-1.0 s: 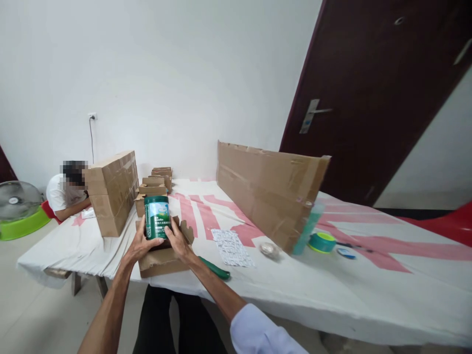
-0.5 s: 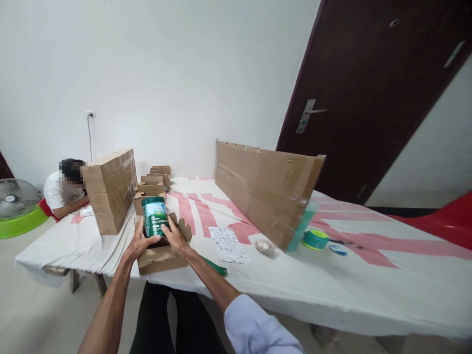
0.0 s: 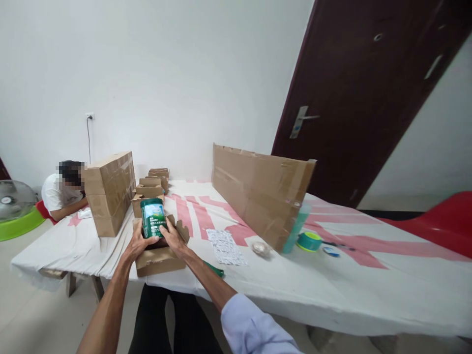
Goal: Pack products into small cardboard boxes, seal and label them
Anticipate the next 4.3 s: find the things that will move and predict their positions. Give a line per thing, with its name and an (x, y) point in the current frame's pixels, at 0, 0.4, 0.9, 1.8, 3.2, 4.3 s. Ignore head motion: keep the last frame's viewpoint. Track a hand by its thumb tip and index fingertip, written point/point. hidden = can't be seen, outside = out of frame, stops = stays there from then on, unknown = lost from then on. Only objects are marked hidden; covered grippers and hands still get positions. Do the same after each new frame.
green plastic jar with label: (153, 219) (154, 215) (155, 212) (157, 214) (173, 210) (218, 241)
left hand: (159, 237)/(150, 217) (160, 234)/(146, 208) (161, 233)/(145, 204) (163, 236)/(147, 204) (160, 238)/(148, 210) (152, 267)/(150, 255)

